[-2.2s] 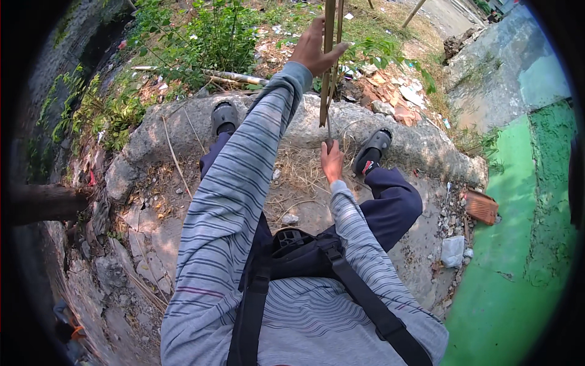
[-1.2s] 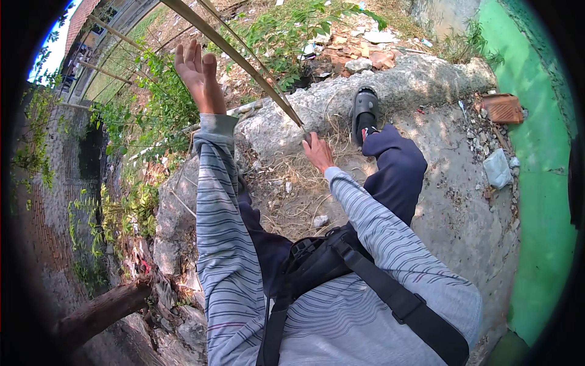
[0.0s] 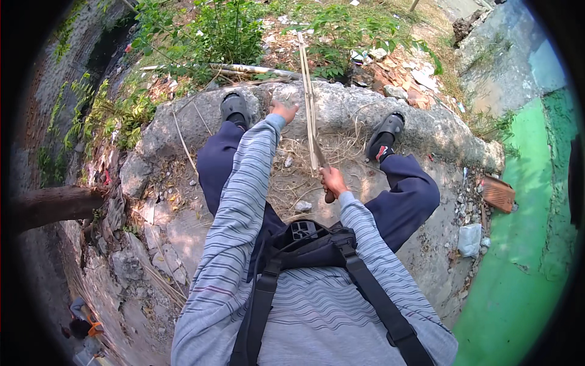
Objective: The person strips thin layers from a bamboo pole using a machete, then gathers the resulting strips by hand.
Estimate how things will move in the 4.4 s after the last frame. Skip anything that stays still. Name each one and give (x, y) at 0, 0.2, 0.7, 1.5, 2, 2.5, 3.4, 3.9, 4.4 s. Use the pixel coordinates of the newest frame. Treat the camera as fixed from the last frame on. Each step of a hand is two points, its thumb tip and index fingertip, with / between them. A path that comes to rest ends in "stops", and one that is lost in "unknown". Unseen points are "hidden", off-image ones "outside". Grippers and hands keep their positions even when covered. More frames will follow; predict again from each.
split bamboo pole: (308, 101) (280, 112) (278, 125) (264, 100) (290, 70) (320, 84) (322, 84) (293, 94) (260, 99)
machete with wooden handle: (322, 165) (308, 173) (314, 187) (348, 163) (322, 177) stops
left hand: (301, 107)/(270, 103) (286, 135)/(270, 139) (301, 144)/(294, 147) (290, 134)/(284, 134) (310, 132)/(305, 121) (314, 140)/(304, 114) (319, 116)/(320, 106) (297, 90)/(301, 101) (247, 72)/(263, 89)
right hand: (321, 169)/(322, 174) (310, 176)/(311, 180) (323, 199)/(328, 200) (346, 169)/(345, 176) (331, 139)/(326, 136) (322, 120)/(319, 113) (324, 108)/(321, 104) (362, 97)/(350, 94) (401, 97)/(390, 86)

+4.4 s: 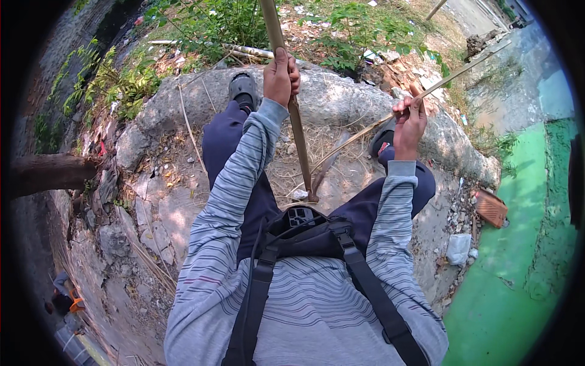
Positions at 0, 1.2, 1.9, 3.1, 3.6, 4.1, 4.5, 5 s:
split bamboo pole: (285, 78) (258, 57) (228, 55) (223, 57) (225, 53) (227, 58) (225, 59) (253, 48)
left hand: (278, 49)/(290, 68) (265, 52)/(275, 71) (234, 46)/(247, 65) (237, 49)/(251, 68) (236, 49)/(247, 68) (234, 47)/(246, 69) (239, 44)/(244, 68) (269, 44)/(281, 64)
right hand: (420, 99)/(411, 87) (309, 199)/(317, 201) (307, 199)/(316, 196) (309, 185)/(317, 188) (309, 183)/(318, 186) (311, 179)/(319, 184) (330, 163)/(330, 167) (332, 187)/(339, 189)

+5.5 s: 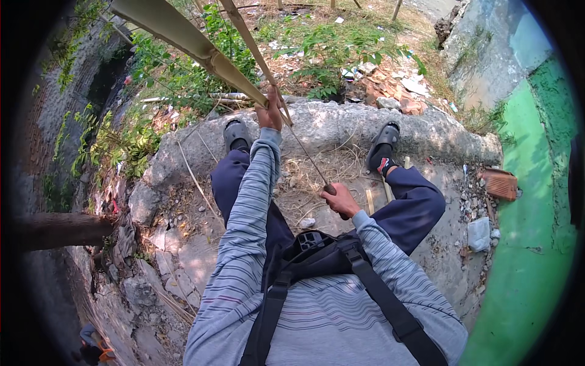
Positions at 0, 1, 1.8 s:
split bamboo pole: (245, 84) (254, 80) (233, 83)
machete with wooden handle: (317, 170) (323, 168) (302, 145)
right hand: (321, 194)/(327, 199) (324, 194)/(332, 197) (302, 159)/(309, 164)

